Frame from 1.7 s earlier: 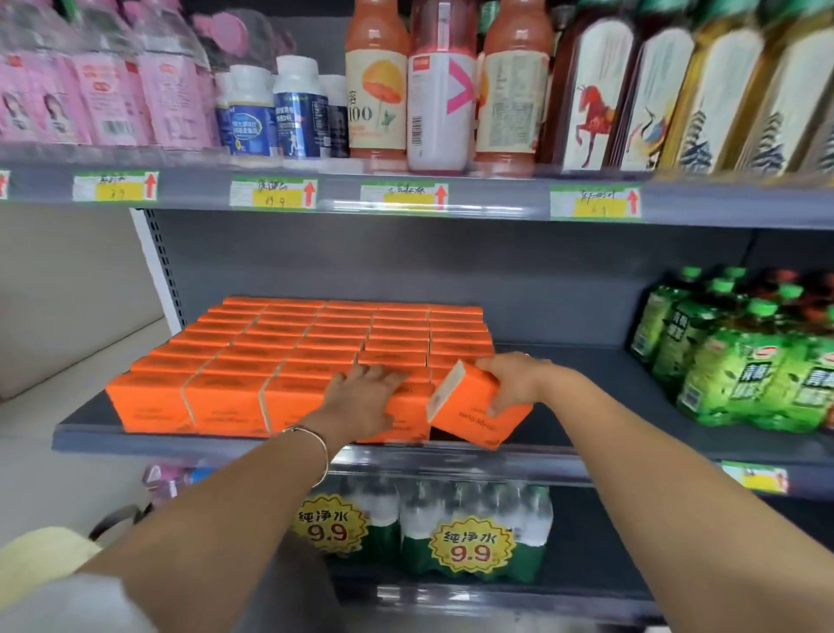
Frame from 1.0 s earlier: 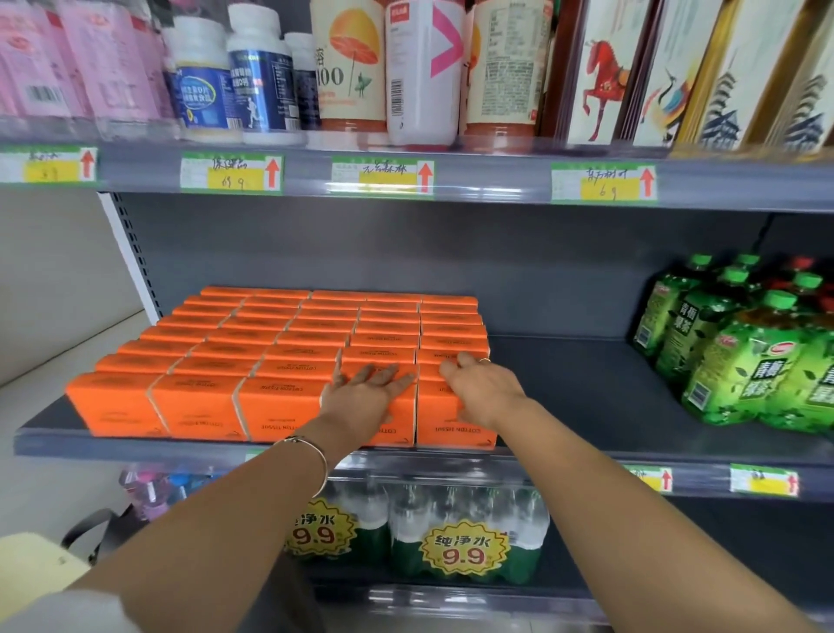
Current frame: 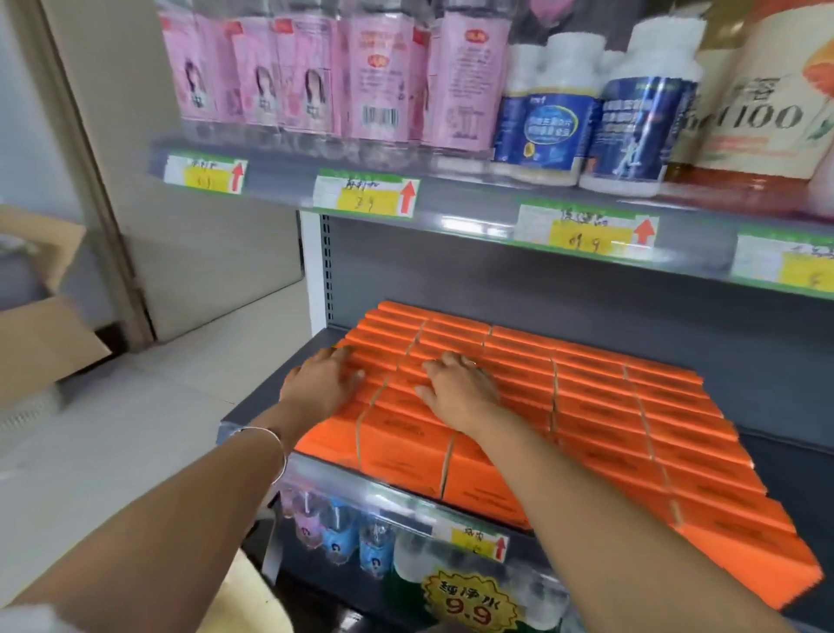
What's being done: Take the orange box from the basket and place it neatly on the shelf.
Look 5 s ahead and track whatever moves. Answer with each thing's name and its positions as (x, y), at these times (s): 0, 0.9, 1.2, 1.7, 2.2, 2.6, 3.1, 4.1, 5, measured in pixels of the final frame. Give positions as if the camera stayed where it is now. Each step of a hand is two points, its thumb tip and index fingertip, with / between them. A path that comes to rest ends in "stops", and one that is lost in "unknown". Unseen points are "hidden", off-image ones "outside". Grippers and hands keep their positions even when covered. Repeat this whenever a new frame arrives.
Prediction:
left hand: (362, 370)/(352, 345) (343, 341)/(358, 341) (347, 341)/(347, 342) (445, 393)/(445, 362) (629, 487)/(616, 428) (680, 513)/(642, 446) (652, 481)/(638, 428) (591, 375)/(583, 356) (813, 543)/(811, 516)
right hand: (415, 385)/(423, 364) (369, 351)/(387, 331) (375, 356)/(391, 335) (440, 391)/(455, 360) (627, 449)/(642, 415) (681, 450)/(712, 431) (672, 446)/(692, 418) (638, 360)/(635, 334) outside

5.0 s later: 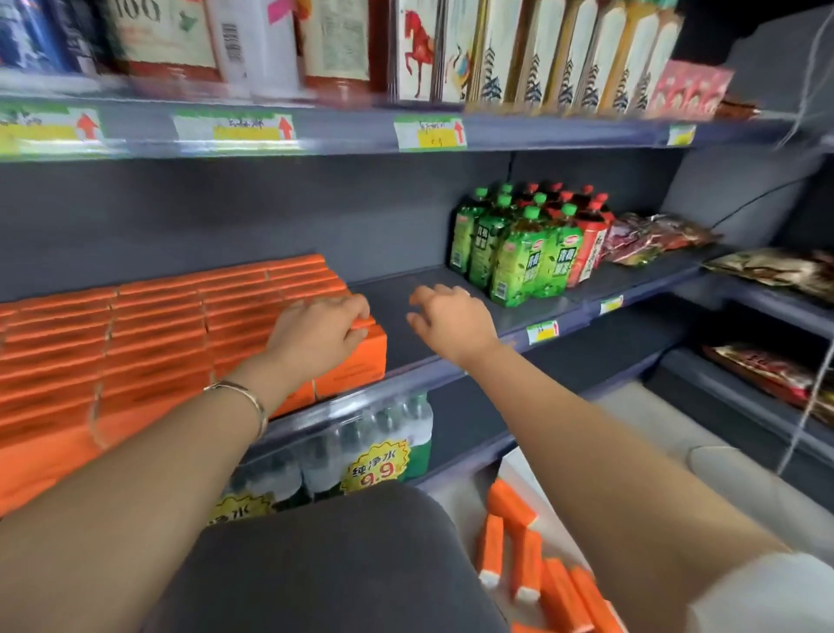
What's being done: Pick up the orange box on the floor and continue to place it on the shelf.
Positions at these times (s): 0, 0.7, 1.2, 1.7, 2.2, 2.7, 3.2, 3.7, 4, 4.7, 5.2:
orange tissue box: (490, 548) (490, 548) (490, 548) (490, 548) (488, 546) (486, 521) (498, 511) (489, 505) (501, 475) (451, 319) (320, 242)
orange tissue box: (526, 564) (526, 564) (526, 564) (526, 564) (526, 564) (526, 564) (526, 564) (521, 554) (540, 521) (515, 350) (381, 278)
left hand: (368, 321)/(367, 307) (532, 392)/(530, 385) (503, 455)/(507, 453) (489, 486)/(492, 482) (477, 498)/(495, 496) (480, 508)/(487, 494) (492, 504)/(494, 487) (484, 498)/(484, 485) (500, 477)/(493, 459) (437, 329)/(431, 301) (310, 255)/(303, 225)
right hand: (413, 311)/(416, 295) (562, 410)/(559, 402) (518, 486)/(520, 480) (503, 529)/(506, 519) (487, 531)/(500, 536) (495, 540)/(500, 524) (544, 546)/(547, 540) (520, 528)/(537, 547) (537, 500)/(550, 508) (520, 341)/(529, 334) (398, 277)/(392, 260)

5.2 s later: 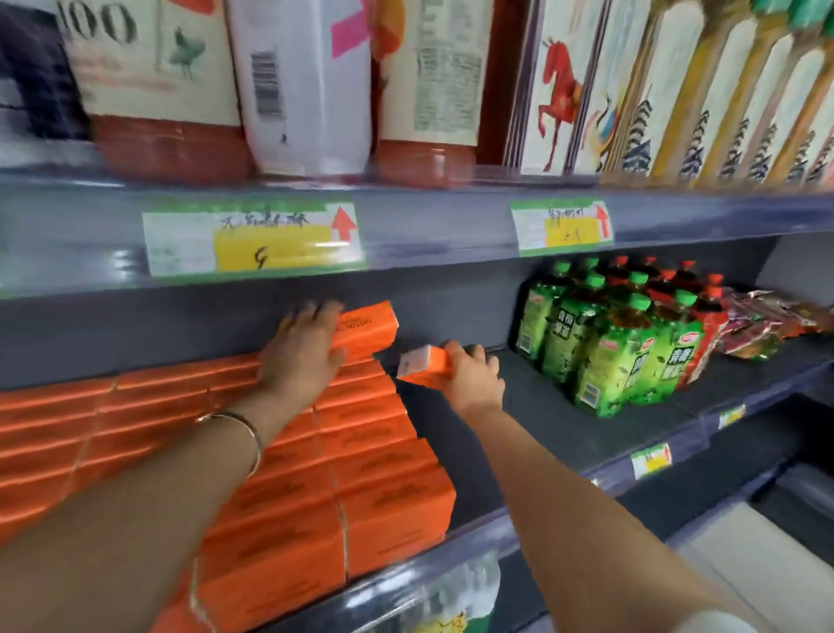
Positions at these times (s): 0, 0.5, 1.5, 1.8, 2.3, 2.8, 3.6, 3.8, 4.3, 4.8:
orange tissue box: (357, 333) (360, 330) (383, 350) (394, 335) stops
orange tissue box: (427, 367) (391, 356) (443, 351) (410, 369) (397, 364) stops
left hand: (342, 349)/(337, 308) (346, 332)/(343, 297) (370, 341)/(375, 299) (375, 361)/(372, 328) (376, 359)/(368, 341) (483, 400)/(487, 383) (576, 618)/(585, 603) (560, 618)/(565, 605) outside/(551, 625) outside/(550, 617)
right hand: (450, 372)/(443, 348) (401, 342)/(402, 318) (464, 362)/(459, 333) (431, 372)/(422, 345) (415, 366)/(430, 337) (494, 403)/(496, 380) outside outside outside outside/(547, 625)

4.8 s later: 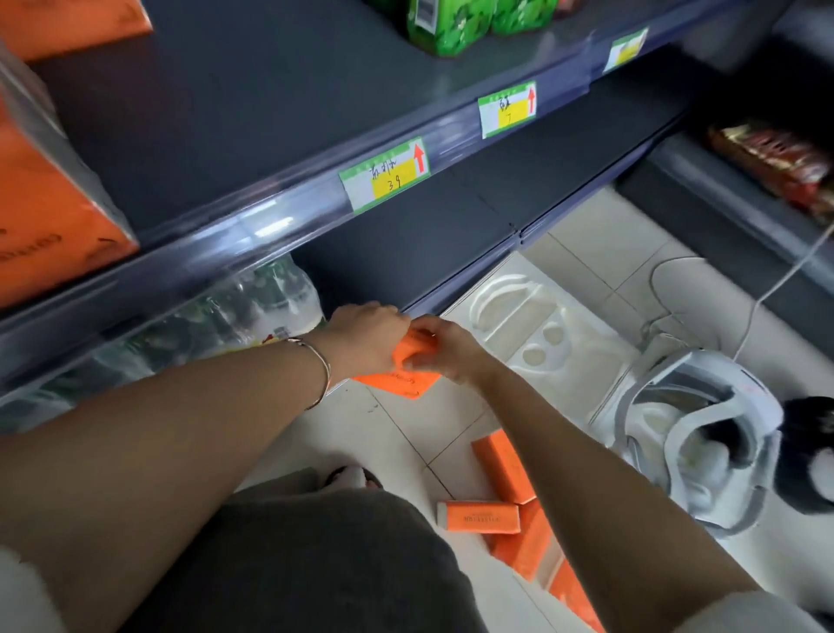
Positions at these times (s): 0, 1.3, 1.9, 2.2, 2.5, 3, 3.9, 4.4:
orange tissue box: (404, 365) (403, 376) (418, 342) (422, 281) (391, 132) outside outside outside
orange tissue box: (503, 466) (450, 436) (441, 391) (461, 333) (470, 231) (112, 2) outside outside
left hand: (400, 350)/(400, 324) (391, 362)/(399, 341) (397, 334)/(404, 304) (392, 284)/(397, 226) (290, 114)/outside unknown
right hand: (403, 369)/(400, 332) (448, 437)/(463, 411) (454, 395)/(460, 379) (470, 343)/(482, 324) (468, 256)/(499, 222) outside outside outside

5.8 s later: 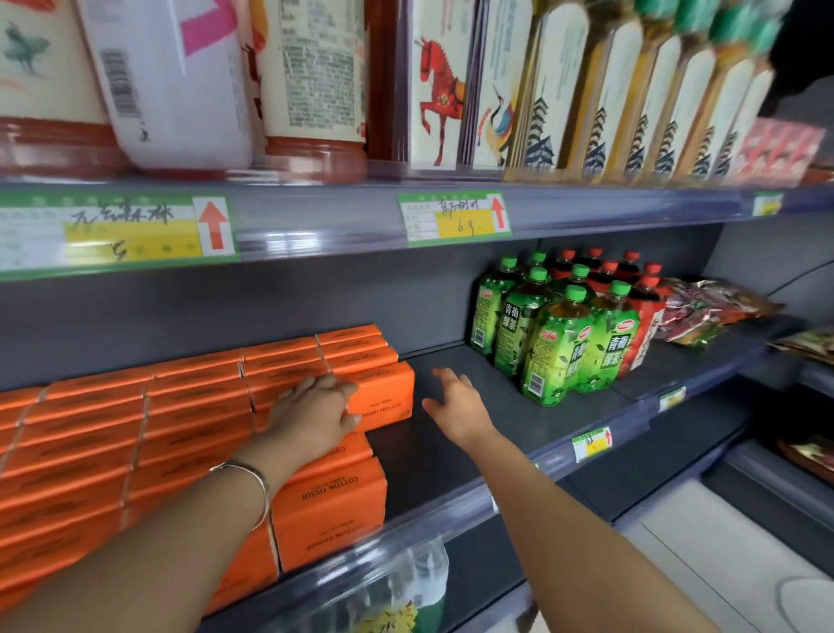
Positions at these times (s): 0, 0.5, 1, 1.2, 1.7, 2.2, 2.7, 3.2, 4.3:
orange tissue box: outside outside outside outside outside outside outside outside (587, 630)
left hand: (362, 408)/(361, 374) (497, 546)/(498, 526) outside outside outside outside outside outside (552, 608)/(550, 572)
right hand: (427, 402)/(435, 369) (546, 484)/(543, 453) outside outside outside outside outside outside outside

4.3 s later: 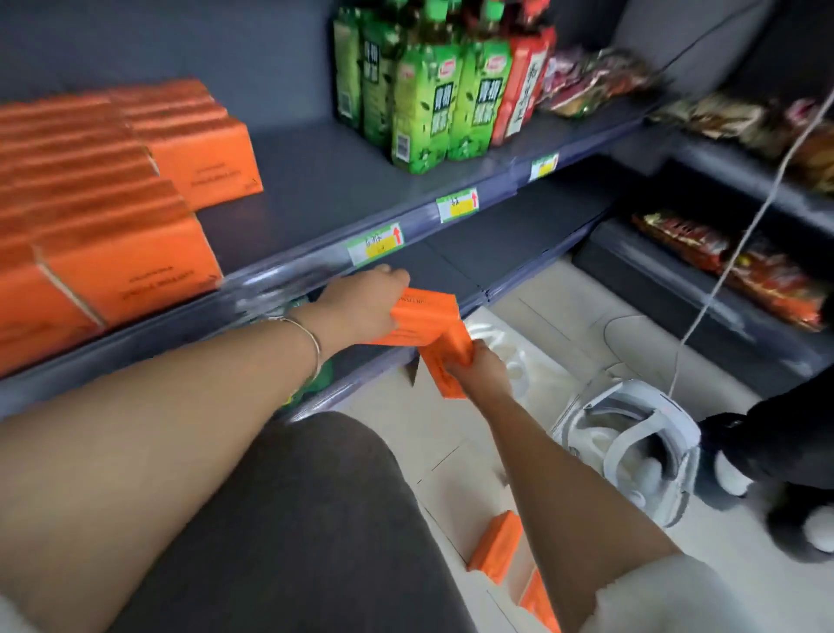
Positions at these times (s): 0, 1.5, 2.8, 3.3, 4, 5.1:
orange tissue box: (414, 318) (34, 11) (197, 161) (209, 166) (209, 166) hidden
orange tissue box: (447, 358) (192, 148) (180, 119) (180, 119) (180, 119) hidden
orange tissue box: (496, 546) (496, 546) (496, 546) (496, 546) (496, 546) (470, 501)
left hand: (392, 314)/(393, 290) (18, 38)/outside (155, 147)/(162, 103) (202, 153)/(216, 129) (456, 311)/(448, 305) (445, 408)/(450, 408)
right hand: (450, 362)/(464, 356) (225, 155)/(233, 120) (244, 159)/(240, 119) (292, 177)/(300, 136) (505, 371)/(503, 358) (477, 484)/(485, 462)

